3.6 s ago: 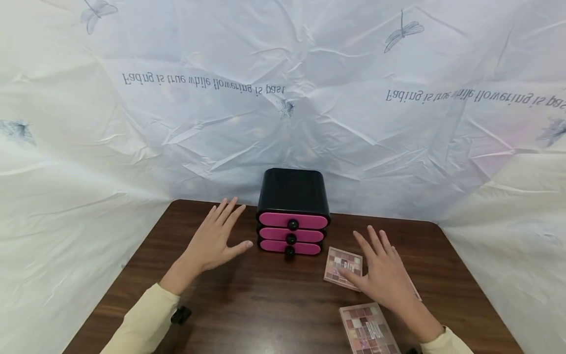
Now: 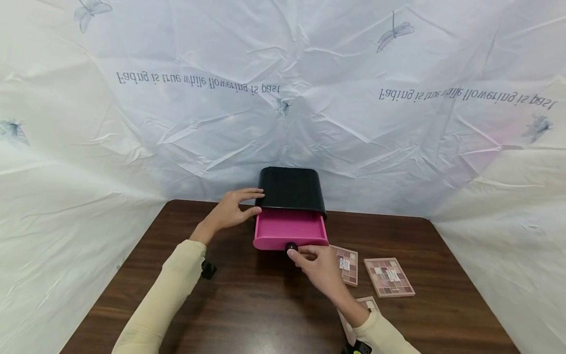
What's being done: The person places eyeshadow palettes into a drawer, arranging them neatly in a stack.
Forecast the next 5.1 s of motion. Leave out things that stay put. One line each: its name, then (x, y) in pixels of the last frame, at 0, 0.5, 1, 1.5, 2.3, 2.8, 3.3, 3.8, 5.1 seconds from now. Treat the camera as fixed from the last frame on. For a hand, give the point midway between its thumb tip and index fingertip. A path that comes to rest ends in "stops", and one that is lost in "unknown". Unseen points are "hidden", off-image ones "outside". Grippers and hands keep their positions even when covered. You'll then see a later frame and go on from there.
pink drawer with black knob: (290, 231) (290, 238) stops
right hand: (291, 255) (290, 269) (289, 281) (291, 284) (369, 272) (394, 266) (398, 276) (394, 276) (399, 271)

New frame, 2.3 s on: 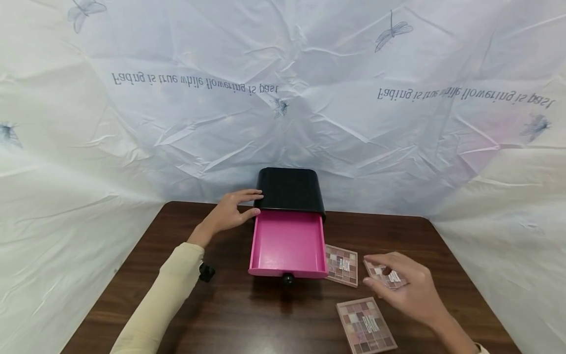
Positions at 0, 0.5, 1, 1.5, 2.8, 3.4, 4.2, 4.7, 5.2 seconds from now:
pink eyeshadow palette: (387, 275) (387, 275) (387, 275) (384, 272) (388, 269) (387, 252) (365, 238) (333, 235) (297, 228)
right hand: (369, 273) (394, 266) (398, 276) (394, 276) (399, 271) (398, 255) (375, 239) (342, 237) (307, 233)

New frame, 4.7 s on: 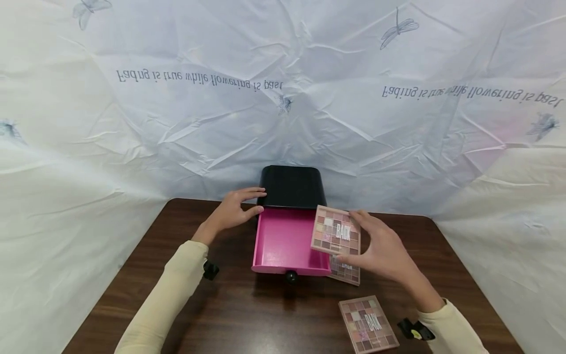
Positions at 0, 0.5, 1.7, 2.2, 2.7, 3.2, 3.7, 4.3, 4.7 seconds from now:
pink eyeshadow palette: (337, 232) (302, 227) (285, 239) (282, 239) (283, 242) stops
right hand: (346, 235) (310, 231) (291, 240) (288, 241) unknown

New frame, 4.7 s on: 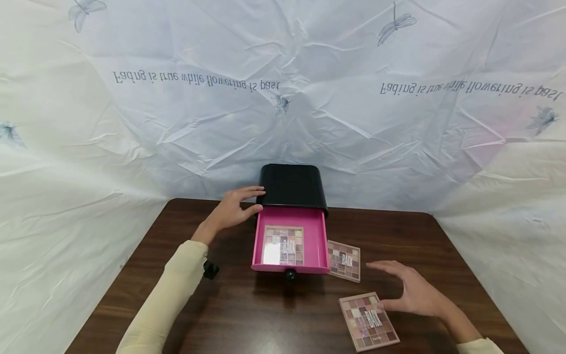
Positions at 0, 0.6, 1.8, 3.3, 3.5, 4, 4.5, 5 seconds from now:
pink eyeshadow palette: (369, 322) (369, 322) (369, 322) (376, 268) (373, 261) (357, 241) (330, 236) (301, 233)
right hand: (375, 287) (380, 309) (380, 324) (389, 273) (386, 266) (370, 246) (343, 241) (313, 235)

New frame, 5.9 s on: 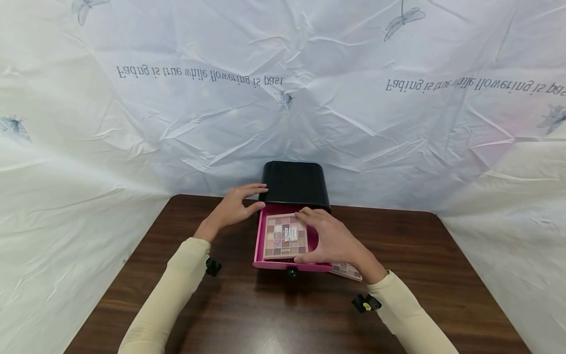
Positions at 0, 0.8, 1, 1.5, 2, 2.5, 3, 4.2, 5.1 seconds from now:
pink eyeshadow palette: (345, 268) (345, 268) (345, 268) (345, 268) (345, 268) (345, 268) (346, 260) (348, 260) (357, 240)
right hand: (296, 237) (300, 234) (308, 231) (335, 228) (350, 238) (354, 254) (355, 261) (356, 263) (369, 243)

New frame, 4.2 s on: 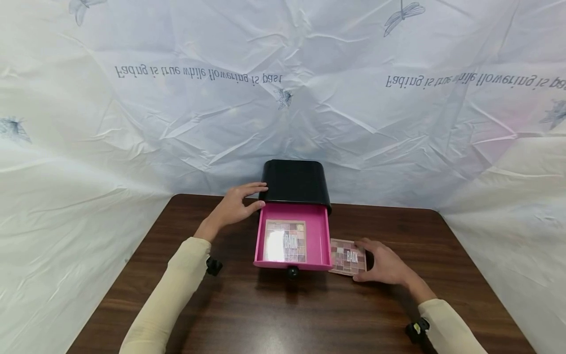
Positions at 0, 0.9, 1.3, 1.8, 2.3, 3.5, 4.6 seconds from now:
pink eyeshadow palette: (348, 258) (357, 238) (357, 230) (346, 224) (321, 221) (287, 233) (286, 241)
right hand: (357, 261) (370, 241) (370, 234) (359, 228) (332, 225) (295, 236) (307, 253)

